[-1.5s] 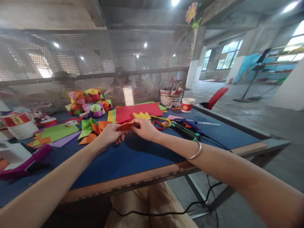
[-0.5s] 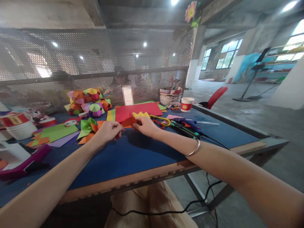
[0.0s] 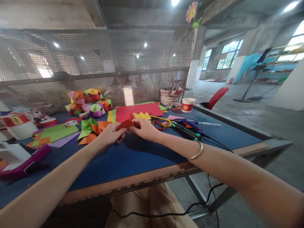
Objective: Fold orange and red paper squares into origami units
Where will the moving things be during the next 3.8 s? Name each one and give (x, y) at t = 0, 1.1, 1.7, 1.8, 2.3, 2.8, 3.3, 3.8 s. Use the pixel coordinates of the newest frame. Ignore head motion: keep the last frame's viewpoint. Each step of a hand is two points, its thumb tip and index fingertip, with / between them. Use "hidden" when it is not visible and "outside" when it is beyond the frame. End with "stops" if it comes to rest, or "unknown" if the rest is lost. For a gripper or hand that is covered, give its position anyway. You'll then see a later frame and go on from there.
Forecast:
orange origami unit: (125, 125) (124, 126) (126, 127) (127, 127) (127, 125) (106, 125) (102, 123) (102, 123)
right hand: (128, 128)/(128, 129) (127, 131)/(127, 133) (129, 130)/(128, 131) (130, 130)/(128, 130) (130, 128)/(129, 130) (132, 127)/(129, 128) (129, 123)/(130, 122) (130, 122)/(131, 121)

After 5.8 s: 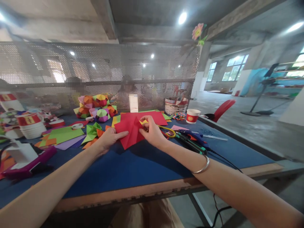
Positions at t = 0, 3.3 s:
red paper square: (130, 132) (136, 155)
right hand: (140, 129)/(137, 120) (139, 153)/(145, 158)

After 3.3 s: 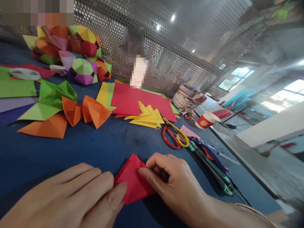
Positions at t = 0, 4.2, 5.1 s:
red paper square: (134, 181) (143, 181) (128, 182)
right hand: (138, 169)/(146, 180) (157, 169)/(155, 171) (138, 186)/(129, 179)

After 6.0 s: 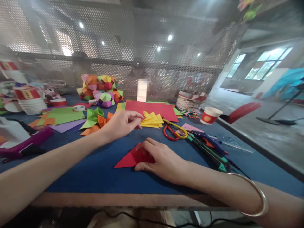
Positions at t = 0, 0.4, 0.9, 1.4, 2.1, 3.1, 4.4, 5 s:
red paper square: (134, 158) (131, 159) (135, 120) (136, 125) (135, 127) (136, 126) (135, 126) (136, 134)
left hand: (142, 120)/(145, 122) (136, 120)/(136, 123) (130, 105)/(136, 116) (139, 125)/(136, 132) unknown
right hand: (133, 171)/(138, 154) (130, 169)/(136, 157) (140, 113)/(138, 123) (139, 122)/(147, 126) (138, 125)/(141, 129) (146, 120)/(149, 126) (149, 113)/(151, 131) (134, 131)/(145, 139)

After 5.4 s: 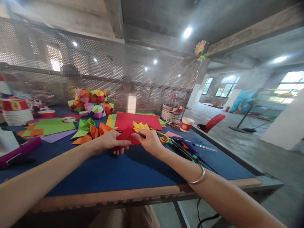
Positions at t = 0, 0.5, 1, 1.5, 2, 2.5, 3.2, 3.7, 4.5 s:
red paper square: (128, 136) (132, 133) (133, 129) (131, 133) (128, 132) (128, 132) (129, 140) (127, 149) (125, 154)
left hand: (134, 143)/(125, 150) (128, 144)/(120, 149) (120, 143)/(110, 149) (127, 131)/(129, 147) (128, 127)/(131, 139) (127, 133)/(131, 134) (127, 144)/(126, 137) (122, 149)/(124, 134) (117, 176)/(130, 155)
right hand: (127, 131)/(143, 141) (133, 127)/(146, 136) (137, 124)/(148, 134) (134, 131)/(137, 139) (128, 136)/(135, 143) (126, 135)/(137, 141) (135, 131)/(139, 137) (141, 148)/(130, 145) (134, 158)/(128, 160)

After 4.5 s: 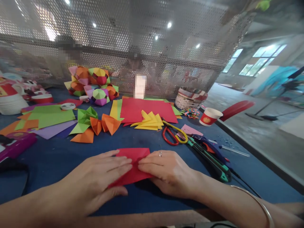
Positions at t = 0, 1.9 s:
left hand: (124, 196)/(141, 169) (112, 171)/(121, 177)
right hand: (145, 173)/(137, 173) (143, 158)/(141, 154)

